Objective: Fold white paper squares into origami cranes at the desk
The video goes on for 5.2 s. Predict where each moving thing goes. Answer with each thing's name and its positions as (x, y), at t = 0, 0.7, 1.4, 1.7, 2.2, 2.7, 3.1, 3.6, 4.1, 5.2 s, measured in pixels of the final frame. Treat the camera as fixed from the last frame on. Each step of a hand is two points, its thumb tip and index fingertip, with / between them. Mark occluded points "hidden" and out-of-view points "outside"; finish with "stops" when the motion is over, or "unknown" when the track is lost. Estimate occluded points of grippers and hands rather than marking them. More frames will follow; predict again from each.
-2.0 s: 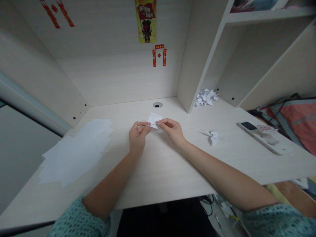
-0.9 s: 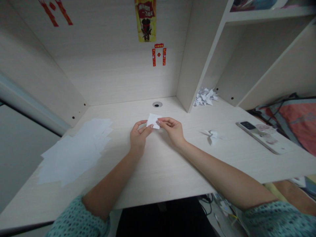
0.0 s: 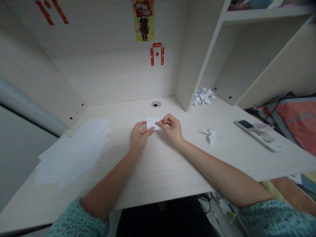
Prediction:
left hand: (155, 129)/(148, 124) (153, 127)/(146, 123) (153, 126)/(151, 122) (152, 126)/(151, 118) (150, 125)/(150, 117) (151, 125)/(149, 116) (152, 126)/(151, 120) (151, 126)/(150, 125) (150, 125)/(148, 125) (149, 125)/(146, 126)
right hand: (158, 122)/(165, 124) (156, 125)/(163, 120) (161, 120)/(161, 119) (162, 121)/(158, 122) (157, 122)/(158, 118) (155, 127)/(154, 117) (156, 124)/(154, 119) (155, 126)/(155, 124) stops

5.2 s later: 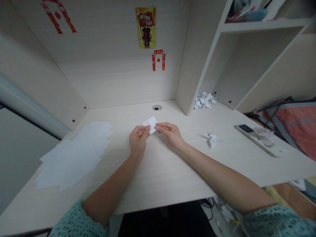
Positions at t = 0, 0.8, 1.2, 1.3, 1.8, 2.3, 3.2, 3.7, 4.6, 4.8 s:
left hand: (151, 128)/(148, 129) (155, 131)/(144, 127) (154, 131)/(147, 128) (154, 131)/(147, 127) (153, 131)/(147, 125) (149, 129)/(143, 124) (150, 131)/(152, 126) (152, 130)/(153, 127) (150, 128)/(149, 126) (150, 128)/(149, 126)

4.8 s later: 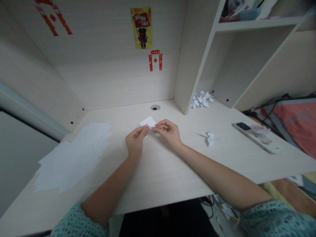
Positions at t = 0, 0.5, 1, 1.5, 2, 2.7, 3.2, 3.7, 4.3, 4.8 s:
folded white origami paper: (149, 122) (148, 123) (148, 123) (148, 124) (148, 124) (151, 124) (147, 125) (153, 133) (151, 127) (151, 126)
left hand: (147, 128)/(147, 126) (147, 128)/(146, 126) (147, 128)/(139, 130) (149, 130)/(139, 125) (149, 129)/(140, 125) (149, 129)/(141, 126) (143, 127)/(136, 125) (151, 133)/(149, 126) stops

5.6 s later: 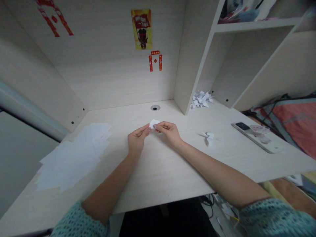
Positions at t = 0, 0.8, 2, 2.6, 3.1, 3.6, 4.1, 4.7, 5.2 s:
folded white origami paper: (154, 124) (153, 124) (152, 125) (153, 125) (157, 126) (155, 127) (154, 128) (151, 127) (149, 128)
left hand: (150, 129)/(149, 125) (150, 129)/(149, 125) (153, 132)/(149, 127) (154, 131)/(149, 126) (156, 134)/(151, 126) (150, 130)/(149, 126) (149, 129)/(149, 130) (147, 128)/(147, 130) (147, 127)/(149, 129)
right hand: (156, 126)/(155, 128) (155, 127)/(156, 127) (154, 129)/(157, 121) (157, 126)/(159, 121) (157, 125)/(156, 127) (155, 127)/(155, 130) (151, 133)/(154, 137) (151, 134)/(152, 134) (153, 133)/(155, 128)

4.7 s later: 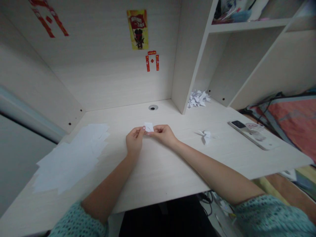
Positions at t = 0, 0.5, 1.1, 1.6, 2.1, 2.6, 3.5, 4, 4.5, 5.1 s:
left hand: (145, 128)/(145, 130) (144, 127)/(147, 129) (144, 127)/(147, 127) (143, 127)/(147, 128) (143, 127)/(147, 128) (144, 127)/(147, 129) (148, 129)/(143, 119) (148, 130)/(143, 120) stops
right hand: (149, 134)/(149, 134) (150, 133)/(152, 128) (152, 130)/(149, 129) (153, 129)/(151, 127) (153, 130)/(149, 129) (149, 134)/(151, 134) (149, 132)/(149, 131) (151, 131)/(150, 132) (151, 133)/(149, 132) (152, 128)/(152, 129)

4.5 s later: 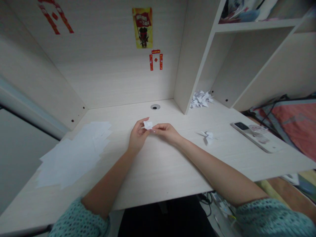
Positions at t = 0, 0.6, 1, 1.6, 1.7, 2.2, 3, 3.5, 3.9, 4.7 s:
left hand: (153, 130)/(148, 119) (153, 129)/(148, 120) (153, 130)/(149, 122) (153, 130)/(148, 122) (153, 130)/(148, 123) (154, 131)/(150, 125) (147, 127)/(144, 121) (151, 130)/(148, 123) (150, 130)/(150, 123) (147, 130)/(148, 122)
right hand: (153, 132)/(151, 131) (154, 127)/(154, 128) (158, 126)/(154, 127) (158, 126)/(156, 126) (158, 126)/(156, 126) (157, 127)/(155, 126) (157, 126)/(155, 119) (154, 131)/(151, 126) (154, 131)/(151, 128) (153, 134)/(148, 130)

